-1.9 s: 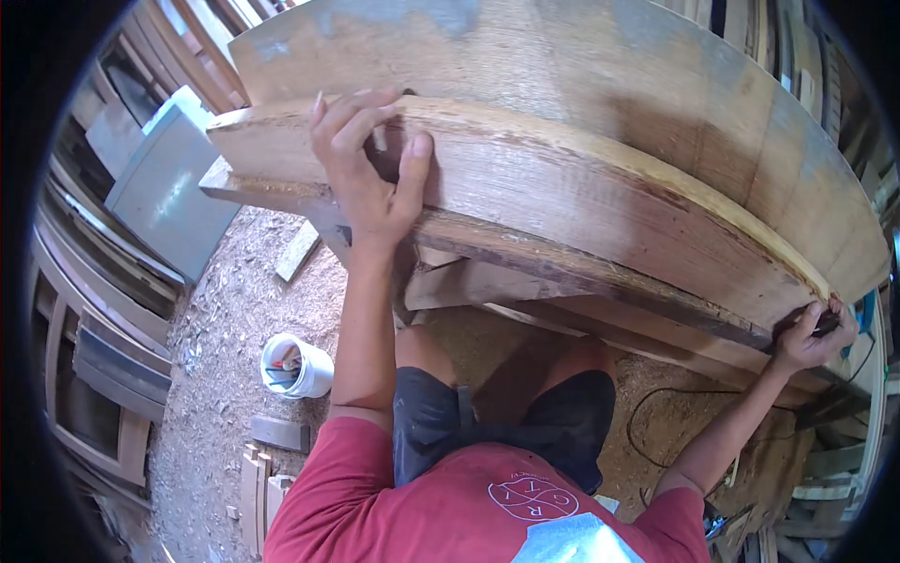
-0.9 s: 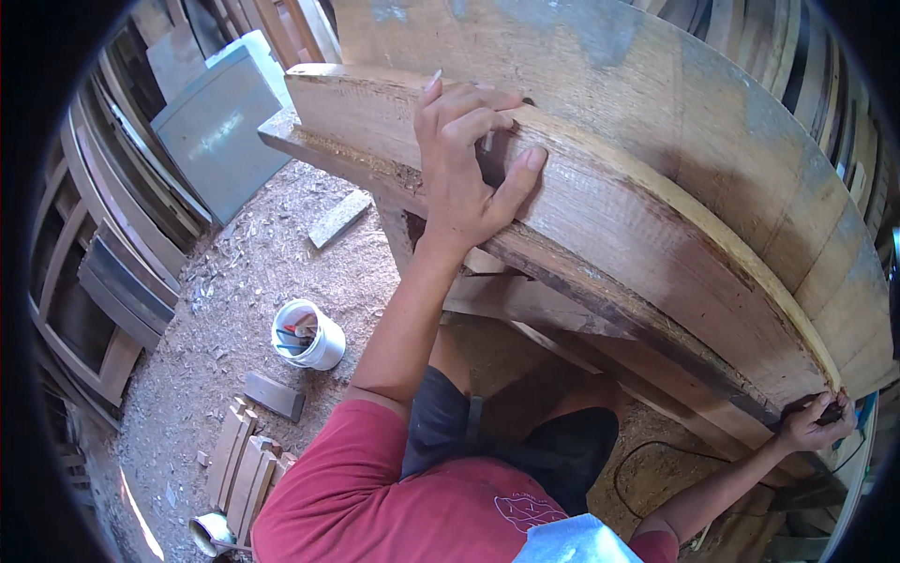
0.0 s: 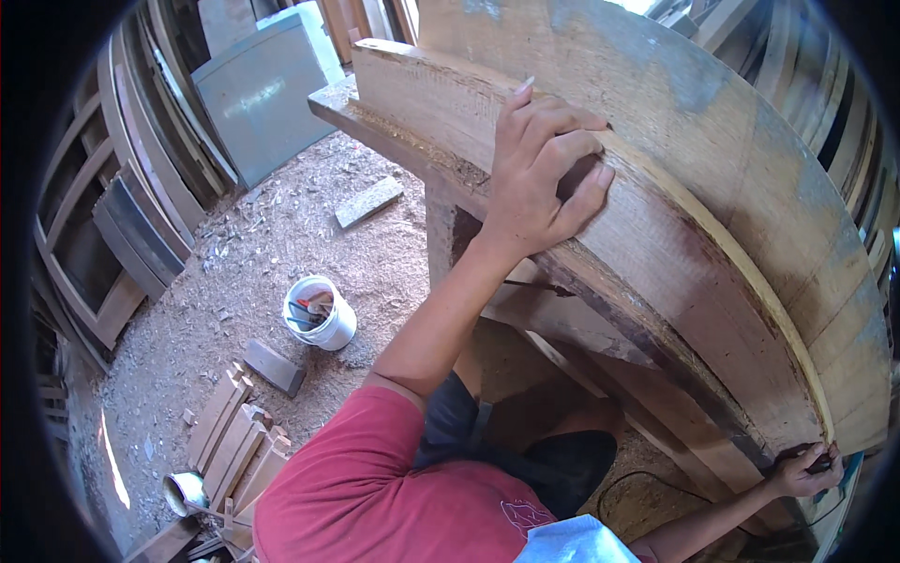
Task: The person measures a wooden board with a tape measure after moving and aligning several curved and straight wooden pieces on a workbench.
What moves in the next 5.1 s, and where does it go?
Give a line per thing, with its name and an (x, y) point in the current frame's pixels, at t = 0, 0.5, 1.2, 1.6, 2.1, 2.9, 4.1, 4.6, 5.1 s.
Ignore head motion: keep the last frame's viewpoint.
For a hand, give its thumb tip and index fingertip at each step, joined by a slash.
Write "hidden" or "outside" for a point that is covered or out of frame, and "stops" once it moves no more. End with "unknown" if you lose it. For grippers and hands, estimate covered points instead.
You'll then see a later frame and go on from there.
curved pale wooden plank: (661, 246) (675, 256) (769, 335) (792, 380) (792, 379) (794, 375) (855, 313) (815, 315) hidden
left hand: (601, 169)/(595, 143) (596, 170)/(595, 142) (586, 160)/(588, 128) (555, 141)/(560, 110) (550, 140)/(556, 112) (557, 145)/(560, 113) (574, 184)/(565, 125) (505, 278)/(515, 211) (742, 456)/(743, 327)
right hand: (827, 443)/(837, 448) (822, 446)/(831, 449) (820, 449)/(825, 454) (823, 445)/(828, 443) (826, 448)/(827, 443) (826, 448)/(827, 443) (817, 448)/(827, 439) (730, 436)/(774, 402) outside/(795, 556)

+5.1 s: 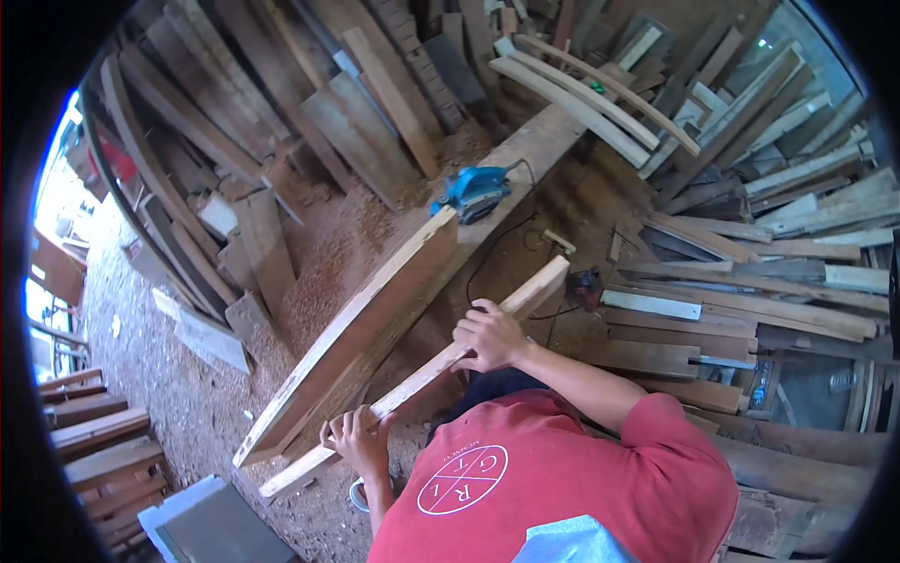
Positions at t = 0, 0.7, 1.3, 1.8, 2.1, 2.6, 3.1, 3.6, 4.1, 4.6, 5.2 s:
curved pale wooden plank: (422, 377) (548, 130) (567, 137) (555, 115) stops
arched plywood template board: (359, 331) (370, 303) (379, 283) (366, 307) (359, 333) (357, 352) (389, 310) (406, 299) (401, 316) (402, 327) (402, 327)
blue electric planer: (474, 191) (474, 191) (474, 191) (458, 196) (477, 198) (509, 166) stops
left hand: (392, 416)/(365, 411) (435, 233)/(424, 220) (459, 240)/(442, 223) (426, 267)/(398, 250) (407, 310)/(379, 312) (398, 350)/(381, 365) (388, 349)/(397, 351) (394, 364)/(393, 355) (383, 377)/(388, 385) (481, 366)/(472, 376) (510, 307)/(496, 318)
right hand: (454, 370)/(466, 341) (582, 153)/(595, 163) (597, 152)/(608, 162) (467, 198)/(456, 185) (474, 192)/(476, 181) (431, 242)/(405, 223) (458, 217)/(451, 211) (432, 233)/(451, 218) (426, 200)/(422, 191) (569, 109)/(578, 105) (602, 90)/(609, 89)

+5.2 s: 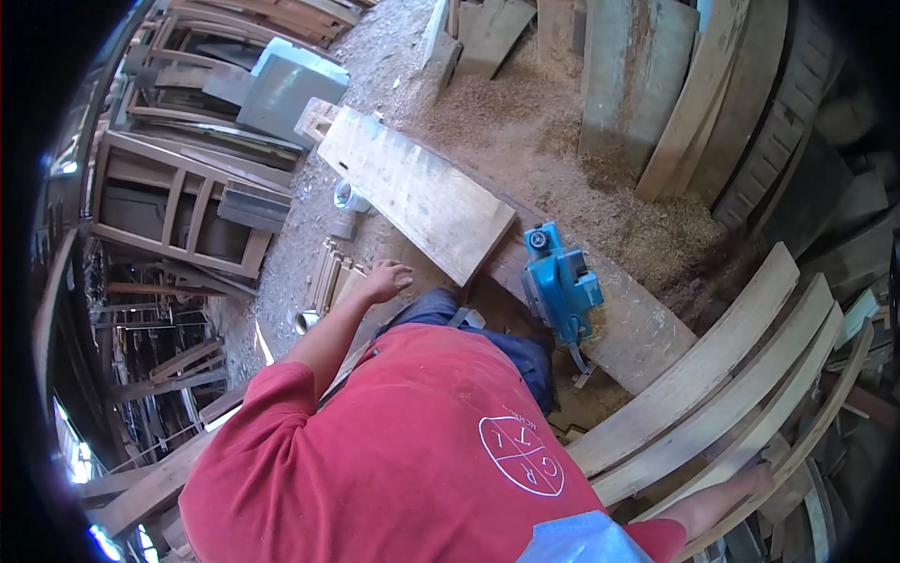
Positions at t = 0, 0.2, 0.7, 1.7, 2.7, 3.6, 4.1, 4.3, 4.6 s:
green tape measure: (786, 475) (793, 478) (455, 194) (404, 115) (394, 127) (691, 119) (684, 81) (679, 64) (635, 75)
rough-edged wooden plank: hidden hidden hidden hidden hidden (707, 86) (707, 86) (682, 73) (659, 66)
left hand: (411, 284)/(410, 272) (418, 280)/(418, 268) (456, 221)/(474, 223) (390, 211)/(394, 215) (373, 211)/(379, 214) (489, 184)/(483, 166) (485, 190)/(484, 172) (487, 190)/(486, 172) (493, 186)/(490, 170)
right hand: (771, 466)/(770, 478) (788, 470)/(785, 477) (491, 202)/(504, 198) (436, 125)/(434, 120) (420, 148)/(420, 141) (691, 104)/(705, 108) (704, 64)/(747, 79) (665, 76)/(698, 67) (620, 95)/(659, 76)

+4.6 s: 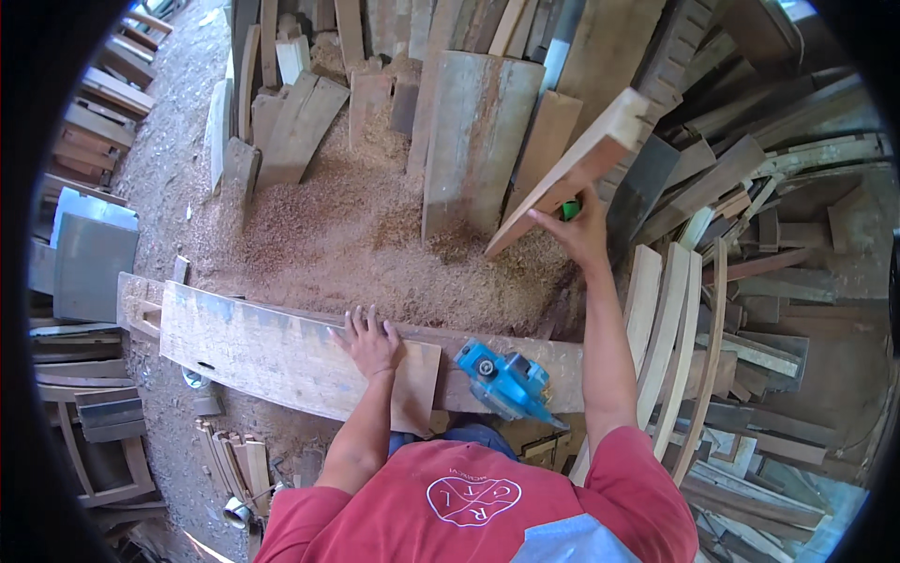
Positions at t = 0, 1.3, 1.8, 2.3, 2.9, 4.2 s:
arched plywood template board: (288, 359) (288, 359) (288, 359) (288, 359) (295, 364) (296, 386)
green tape measure: (570, 208) (376, 380) (420, 383) (416, 375) hidden (390, 335)
rough-edged wooden plank: (565, 176) (165, 309) (257, 358) (273, 353) (263, 338) (290, 326)
left hand: (385, 323)/(372, 307) (221, 364)/(228, 334) (295, 378)/(308, 363) (317, 357)/(335, 366) (303, 396)/(305, 393) (308, 424)/(312, 420)
right hand: (532, 215)/(559, 181) (360, 412)/(369, 376) (412, 413)/(418, 387) (406, 407)/(410, 367) (387, 374)/(395, 338) (384, 348)/(380, 324)

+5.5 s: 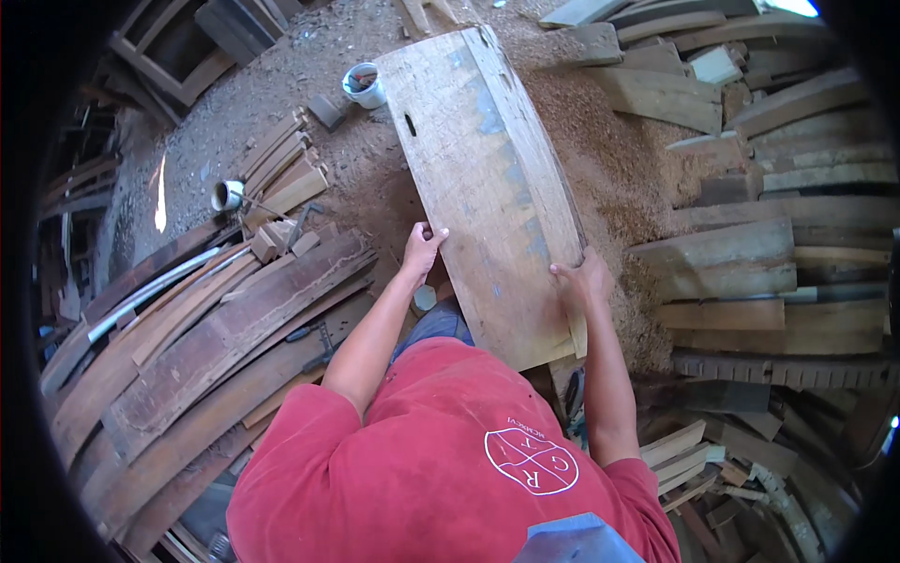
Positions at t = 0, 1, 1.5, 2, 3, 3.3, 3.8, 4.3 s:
arched plywood template board: (475, 204) (479, 182) stops
green tape measure: hidden hidden (537, 239) (538, 209) (583, 178) stops
left hand: (446, 229)/(438, 226) (453, 216)/(428, 195) (488, 236)/(488, 233) (448, 234)/(448, 234) (436, 229)/(433, 232) stops
right hand: (555, 269)/(585, 261) (564, 248)/(584, 231) (519, 241)/(525, 233) (531, 217)/(535, 202) (576, 180)/(577, 176) stops

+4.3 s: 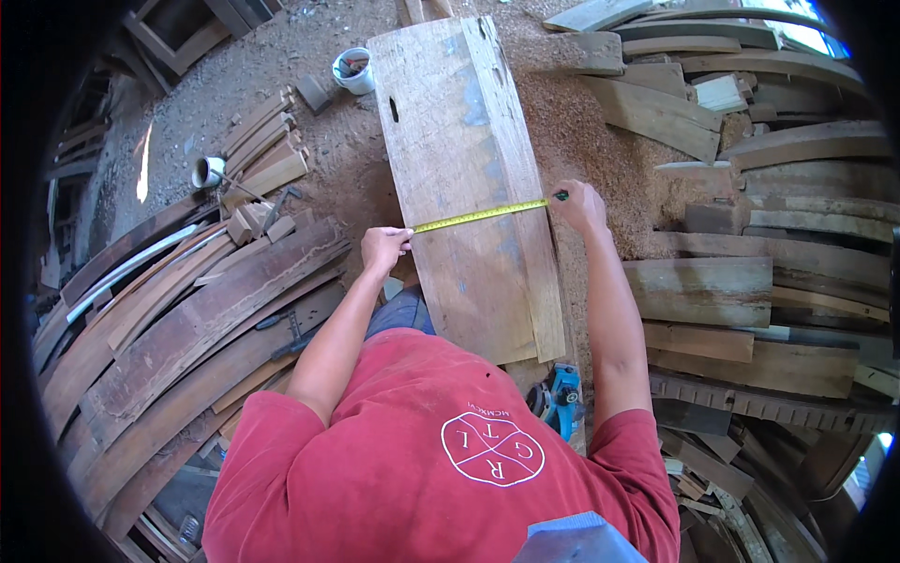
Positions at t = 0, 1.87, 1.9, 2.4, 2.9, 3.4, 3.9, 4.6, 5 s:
green tape measure: (560, 196) (564, 194) (564, 194) (564, 194) (565, 195) (562, 197) (502, 272) (564, 450) (554, 442)
left hand: (409, 231)/(408, 234) (417, 229)/(413, 235) (418, 229)/(414, 235) (421, 228)/(414, 236) (420, 228)/(415, 235) (420, 229)/(415, 236) (485, 266)/(479, 265) (504, 292)/(521, 254) (503, 290)/(520, 251)
right hand: (555, 200)/(557, 195) (562, 196)/(562, 191) (561, 196)/(562, 191) (562, 197)/(563, 192) (561, 198)/(563, 193) (558, 199)/(561, 193) (484, 277)/(493, 266) (575, 436)/(574, 437) (565, 437)/(565, 434)

